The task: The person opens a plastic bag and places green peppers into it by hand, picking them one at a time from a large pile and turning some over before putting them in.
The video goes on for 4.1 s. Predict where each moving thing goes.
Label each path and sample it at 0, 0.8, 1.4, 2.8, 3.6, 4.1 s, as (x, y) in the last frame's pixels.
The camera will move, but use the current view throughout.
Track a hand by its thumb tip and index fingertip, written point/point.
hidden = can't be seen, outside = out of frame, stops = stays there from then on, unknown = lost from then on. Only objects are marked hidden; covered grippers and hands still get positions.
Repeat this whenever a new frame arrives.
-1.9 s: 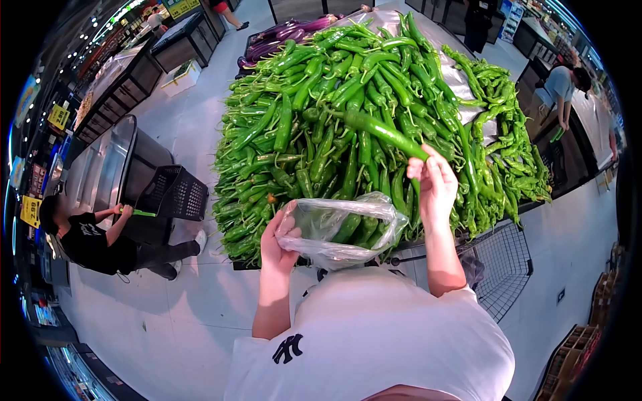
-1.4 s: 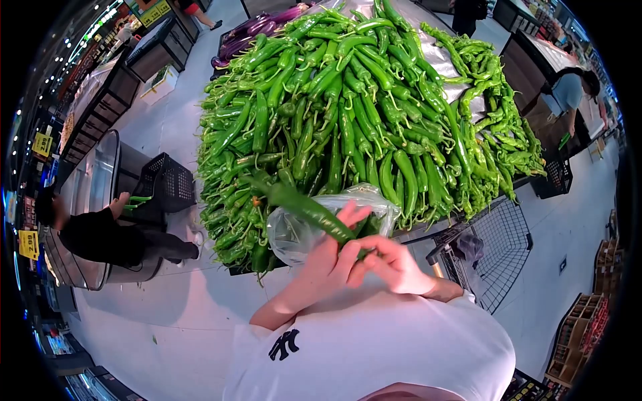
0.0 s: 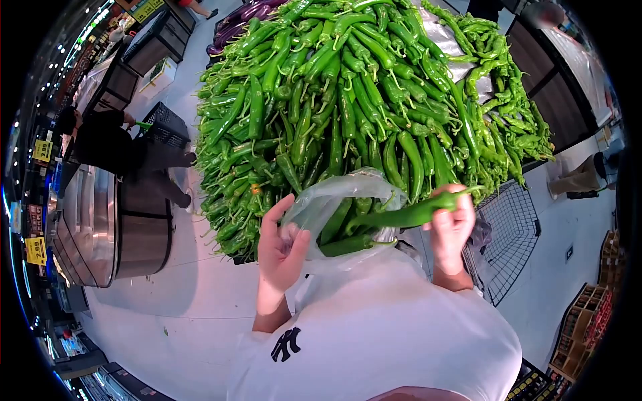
curved green pepper: hidden hidden hidden (331, 184) (349, 249) (401, 201)
left hand: (305, 232)/(285, 198) (274, 224)/(268, 202) (283, 237)/(274, 215) (306, 226)/(295, 190) (316, 229)/(309, 205) (315, 227)/(280, 188)
right hand: (436, 210)/(440, 194) (430, 126)/(435, 129) (334, 109)/(342, 97) (389, 196)/(385, 190) (393, 232)/(385, 226) (429, 219)/(436, 187)

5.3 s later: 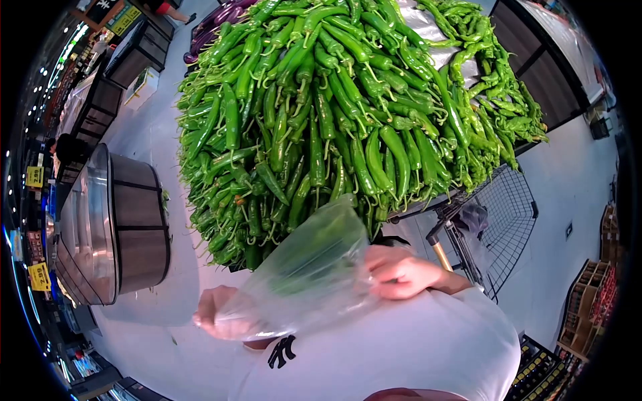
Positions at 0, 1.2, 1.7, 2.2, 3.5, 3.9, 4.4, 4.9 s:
clear plastic bag: (306, 271) (326, 167) (322, 161) (333, 171) (319, 158) stops
long green pepper: (448, 108) (448, 108) (448, 108) (448, 108) (455, 113) (345, 218) (301, 250) (306, 235)
left hand: (200, 320)/(209, 334) (295, 187)/(252, 158) (318, 205)/(320, 197) (311, 185)/(299, 194) (303, 248)/(309, 243) (286, 265)/(278, 217) (259, 258)/(250, 241) (262, 258)/(250, 238)
right hand: (369, 291)/(376, 289) (396, 154)/(383, 160) (347, 177)/(349, 161) (365, 160)/(364, 130) (465, 138)/(474, 127) (410, 237)/(413, 209) (362, 247)/(350, 228) (372, 220)/(359, 211)

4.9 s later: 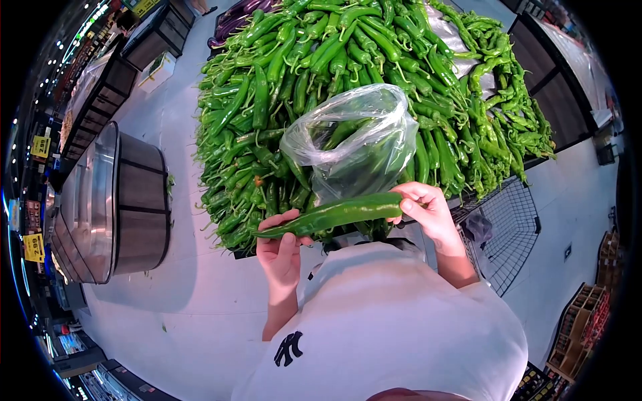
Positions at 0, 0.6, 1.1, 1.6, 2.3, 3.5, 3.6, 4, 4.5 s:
clear plastic bag: (353, 140) (353, 140) (359, 149) (341, 150) (341, 144) (356, 150) stops
long green pepper: (336, 214) (401, 185) (412, 93) (352, 128) hidden hidden hidden hidden hidden
straight green pepper: (261, 99) (261, 99) (261, 99) (261, 99) (261, 99) (261, 99) (261, 99) (258, 92) (239, 86)
left hand: (287, 235)/(277, 213) (345, 212)/(344, 183) (332, 191)/(343, 179) (302, 175)/(304, 171) (287, 157)/(293, 149) (306, 239)/(311, 232) (299, 247)/(302, 241) (285, 264)/(287, 257) (288, 263)/(289, 257)
right hand: (402, 203)/(388, 195) (456, 180)/(446, 155) (461, 76)/(452, 71) (351, 117)/(377, 132) (350, 99)/(386, 97) (328, 108)/(344, 104) (301, 109)/(309, 104) (266, 117)/(252, 120) (234, 102)/(218, 87)

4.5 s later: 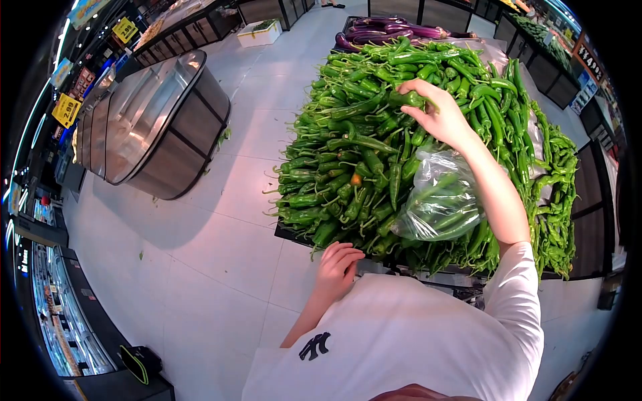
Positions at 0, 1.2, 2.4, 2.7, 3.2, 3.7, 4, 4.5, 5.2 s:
clear plastic bag: (439, 198) (439, 198) (455, 199) (449, 199) (458, 195) (458, 198) (462, 197) (462, 192) (470, 192)
straight green pepper: (405, 99) (463, 251) (461, 168) (453, 173) (453, 173) (453, 173) (453, 173) (484, 169) (461, 161)
left hand: (355, 261)/(362, 256) (457, 268)/(457, 251) (457, 184)/(466, 186) (441, 240)/(452, 233) (468, 225)/(472, 196) (487, 236)/(500, 225) (482, 240)/(497, 232) (461, 212)/(473, 194) (470, 212)/(479, 203)
right hand: (407, 111)/(404, 92) (502, 248)/(501, 230) (515, 162)/(512, 178) (505, 228)/(496, 242) (503, 216)/(512, 211) (473, 158)/(478, 165) (470, 164)/(467, 143) (506, 159)/(500, 147) (504, 202)/(509, 196)

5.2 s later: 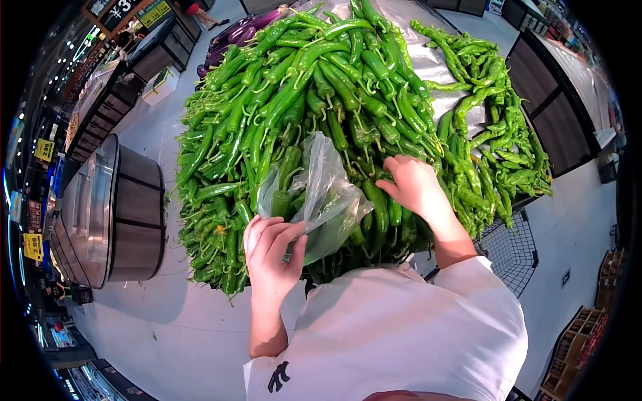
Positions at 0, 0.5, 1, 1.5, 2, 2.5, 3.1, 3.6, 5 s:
clear plastic bag: (316, 198) (307, 202) (307, 202) (307, 202) (307, 202) (312, 209) (291, 221) (293, 211) (304, 211)
hooked green pepper: (386, 178) (388, 181) (315, 264) (313, 268) (341, 177) (298, 139) hidden hidden hidden
left hand: (299, 239)/(300, 227) (313, 265)/(310, 255) (288, 272)/(292, 257) (268, 280)/(289, 264) (260, 263)/(268, 258) (291, 232)/(278, 230) (261, 214)/(233, 213) (233, 224)/(190, 209) (268, 234)/(265, 213)
right hand: (383, 180)/(391, 168) (430, 177)/(436, 174) (375, 236)/(373, 228) (353, 267)/(343, 246) (398, 177)/(387, 166) (339, 140)/(342, 124) (273, 203)/(281, 198) (324, 173)/(327, 162) (391, 138)/(387, 119)

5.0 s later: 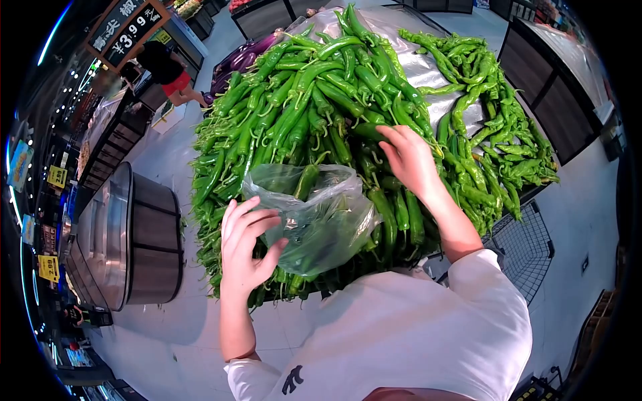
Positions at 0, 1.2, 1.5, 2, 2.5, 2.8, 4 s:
long green pepper: (369, 131) (338, 243) (342, 235) (367, 114) hidden hidden hidden
long green pepper: hidden hidden hidden hidden hidden (352, 95) (337, 95)
left hand: (280, 241)/(276, 222) (293, 261)/(284, 247) (302, 255)/(287, 241) (256, 201)/(260, 197) (257, 219)/(260, 213) (371, 259)/(345, 194) (290, 308)/(305, 309)
right hand: (386, 145)/(381, 128) (390, 204)/(382, 217) (401, 205)/(386, 207) (417, 96)/(417, 90) (333, 177)/(327, 168) (390, 236)/(338, 181) (360, 115)/(358, 119)

